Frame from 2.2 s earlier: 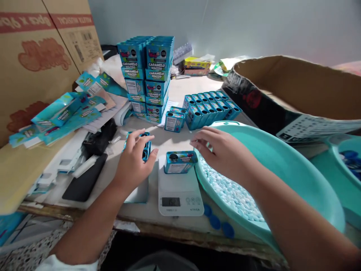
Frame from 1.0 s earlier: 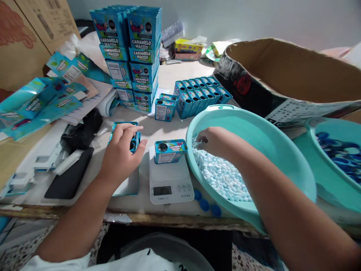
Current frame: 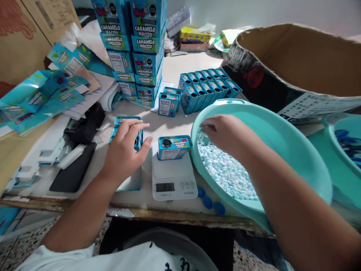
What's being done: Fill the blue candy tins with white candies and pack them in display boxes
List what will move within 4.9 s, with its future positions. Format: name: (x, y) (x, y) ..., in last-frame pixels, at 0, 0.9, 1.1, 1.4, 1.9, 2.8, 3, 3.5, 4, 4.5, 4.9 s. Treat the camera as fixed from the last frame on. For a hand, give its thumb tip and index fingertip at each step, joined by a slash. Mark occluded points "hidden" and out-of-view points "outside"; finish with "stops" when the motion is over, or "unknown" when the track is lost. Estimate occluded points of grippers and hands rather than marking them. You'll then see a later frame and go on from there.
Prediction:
blue candy tin: (174, 147) (174, 148) (173, 148) (175, 153) (164, 150) (127, 156) (129, 154) (128, 152) (127, 157) stops
blue candy tin: (168, 105) (168, 105) (168, 105) (168, 105) (168, 105) (168, 105) (165, 102) (169, 103) (166, 102) (163, 130) (165, 126)
left hand: (148, 137)/(149, 127) (154, 148)/(164, 136) (164, 155)/(167, 131) (159, 147)/(162, 137) (166, 157)/(168, 135) (125, 155)/(131, 150) (130, 157)/(133, 152) (121, 158)/(131, 144) (115, 153)/(126, 146) (118, 148)/(125, 146) (115, 105)/(121, 121)
right hand: (204, 129)/(205, 137) (179, 149)/(170, 139) (177, 152)/(166, 141) (165, 156)/(164, 119) (186, 122)/(176, 102) (183, 106)/(188, 107) (167, 103)/(164, 87) (163, 108)/(161, 90) (164, 108)/(159, 89) (165, 141)/(146, 106) (165, 135)/(155, 112)

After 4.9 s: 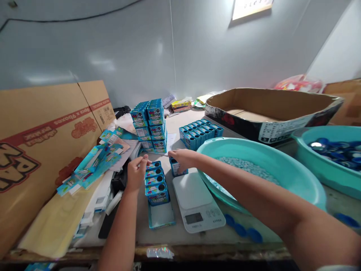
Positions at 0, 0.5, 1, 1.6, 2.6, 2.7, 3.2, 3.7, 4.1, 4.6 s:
blue candy tin: (178, 166) (173, 162) (181, 180) (183, 180) (183, 180) (183, 180) (183, 180) (217, 152) (217, 159) (216, 160)
handful of white candies: hidden hidden hidden hidden hidden hidden (210, 157) (224, 133) (211, 138) (207, 143)
left hand: (148, 157)/(150, 166) (138, 157)/(145, 166) (160, 168)/(160, 168) (159, 169)/(159, 169) (159, 169)/(160, 169) (160, 169)/(161, 169) (173, 176)/(169, 164) (223, 158)/(214, 152) (226, 161)/(216, 158) (223, 163)/(215, 157)
right hand: (181, 173)/(169, 157) (177, 164)/(169, 154) (184, 187)/(172, 172) (214, 193)/(205, 170) (217, 183)/(209, 178) (216, 180)/(210, 176) (213, 164)/(208, 163) (216, 138)/(215, 135) (209, 137)/(205, 134) (204, 143)/(203, 140)

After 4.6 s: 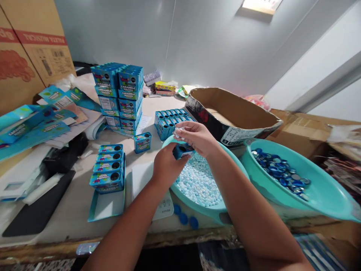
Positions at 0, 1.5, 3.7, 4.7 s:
blue candy tin: (182, 151) (182, 153) (180, 148) (177, 146)
left hand: (188, 155)/(183, 148) (188, 157)/(182, 151) (183, 152)/(174, 142) (184, 150)/(175, 141)
right hand: (175, 131)/(176, 128) (190, 113)/(194, 135) (177, 160)/(180, 155) (176, 145)/(173, 140)

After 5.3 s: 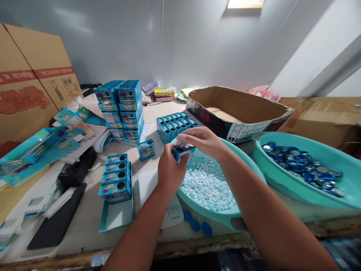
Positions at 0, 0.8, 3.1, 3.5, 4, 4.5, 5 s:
blue candy tin: (181, 152) (181, 152) (151, 173) stops
left hand: (186, 154)/(177, 146) (187, 153)/(176, 145) (118, 156)/(116, 151) (116, 156)/(118, 154) stops
right hand: (178, 135)/(178, 143) (187, 143)/(182, 146) (175, 167)/(179, 163) (184, 176)/(183, 171) (167, 150)/(164, 145) (141, 170)/(148, 169) (141, 181)/(140, 165)

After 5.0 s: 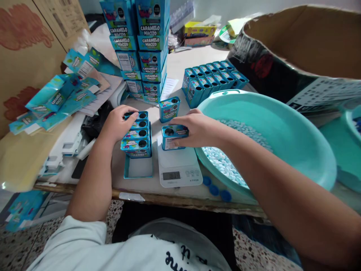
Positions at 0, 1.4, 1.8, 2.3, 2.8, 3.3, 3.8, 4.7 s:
right hand: (166, 144)/(164, 127) (175, 112)/(171, 124) (174, 113)/(170, 124) (174, 113)/(171, 125) (172, 116)/(175, 128) (172, 115)/(173, 127) stops

